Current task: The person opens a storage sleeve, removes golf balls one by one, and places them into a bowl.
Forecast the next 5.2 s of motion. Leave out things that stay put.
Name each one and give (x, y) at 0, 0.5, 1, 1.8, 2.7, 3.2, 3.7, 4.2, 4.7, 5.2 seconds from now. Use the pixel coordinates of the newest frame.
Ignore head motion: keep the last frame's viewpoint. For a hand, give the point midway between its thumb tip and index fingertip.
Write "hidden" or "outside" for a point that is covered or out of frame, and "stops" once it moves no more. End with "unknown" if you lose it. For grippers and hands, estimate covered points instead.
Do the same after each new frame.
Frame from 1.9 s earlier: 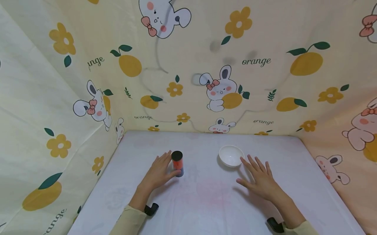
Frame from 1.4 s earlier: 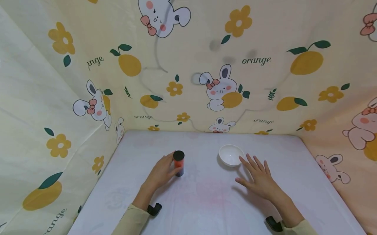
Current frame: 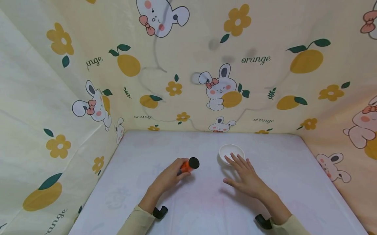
clear plastic storage sleeve: (187, 167) (189, 172) (191, 174) (194, 179) (197, 181) (196, 179) (196, 181) (196, 182) (195, 180) (194, 179)
black round cap: (194, 163) (199, 169) (204, 171) (209, 178) (212, 181) (210, 178) (211, 179) (212, 181) (210, 178) (210, 176)
orange golf ball: (189, 166) (194, 170) (197, 173) (202, 178) (205, 181) (204, 179) (204, 180) (204, 182) (204, 179) (202, 178)
orange golf ball: (184, 168) (187, 172) (189, 175) (192, 179) (196, 181) (194, 179) (194, 181) (194, 182) (194, 181) (192, 179)
blue golf ball: (180, 172) (181, 175) (183, 177) (186, 180) stops
left hand: (193, 167) (196, 173) (199, 175) (203, 180) (206, 183) (204, 181) (205, 181) (205, 183) (204, 181) (203, 180)
right hand: (227, 168) (223, 170) (217, 173) (211, 179) (214, 182) (212, 179) (213, 182) (214, 184) (212, 180) (212, 178)

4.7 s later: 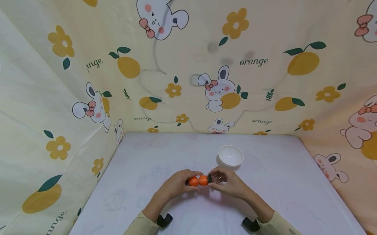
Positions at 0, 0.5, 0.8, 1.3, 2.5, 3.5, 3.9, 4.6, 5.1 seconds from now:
clear plastic storage sleeve: (195, 181) (194, 180) (195, 180) (195, 180) (193, 176) stops
black round cap: (210, 179) (209, 177) (210, 177) (211, 177) (216, 178) (217, 185) (216, 187) (218, 189) (218, 190)
orange golf ball: (203, 180) (202, 179) (203, 179) (204, 179) (200, 175) stops
orange golf ball: (193, 181) (192, 180) (193, 180) (194, 180) (190, 177) stops
left hand: (204, 182) (203, 181) (204, 181) (205, 181) (199, 177) stops
right hand: (212, 180) (211, 179) (212, 179) (213, 179) (218, 179) (219, 185) (219, 186) stops

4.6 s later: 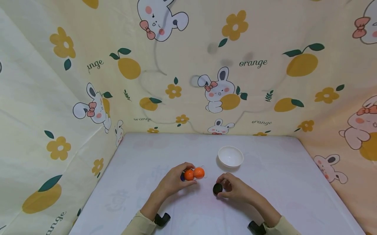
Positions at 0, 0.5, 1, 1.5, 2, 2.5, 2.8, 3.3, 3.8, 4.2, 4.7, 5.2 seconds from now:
right hand: (221, 189) (220, 189) (216, 181) (212, 175) (210, 177) stops

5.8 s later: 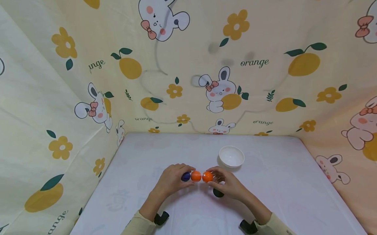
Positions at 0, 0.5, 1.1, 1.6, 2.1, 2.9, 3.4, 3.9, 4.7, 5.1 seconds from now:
orange golf ball: (207, 177) (211, 176) (219, 168) (229, 161) (233, 159) (228, 158) stops
orange golf ball: (196, 176) (197, 175) (191, 175) stops
right hand: (210, 178) (213, 177) (221, 170) (231, 163) (236, 161) (237, 161) (232, 164) (225, 168) (214, 175) (211, 177)

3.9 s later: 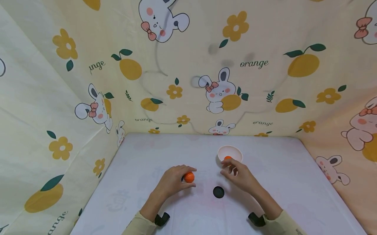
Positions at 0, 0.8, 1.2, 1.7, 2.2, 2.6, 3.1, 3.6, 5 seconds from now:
orange golf ball: (189, 178) (190, 177) (190, 177) (190, 178) (193, 178) (201, 178) (206, 179) (208, 178) (222, 167)
blue golf ball: (183, 179) (184, 179) (183, 179) (183, 179) (184, 179) (185, 179) (186, 178) (195, 177) (196, 177)
right hand: (224, 169) (213, 175) (210, 177) (209, 178) (209, 178) (209, 179) (209, 180) (211, 179) (225, 168)

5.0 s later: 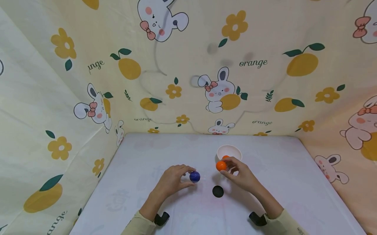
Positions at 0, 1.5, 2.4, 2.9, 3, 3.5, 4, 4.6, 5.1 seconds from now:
orange golf ball: (221, 166) (233, 159) stops
blue golf ball: (195, 177) (183, 176) stops
right hand: (224, 167) (237, 159) (235, 161) (227, 168) (225, 169) (219, 173) (214, 176) (211, 178) (210, 178)

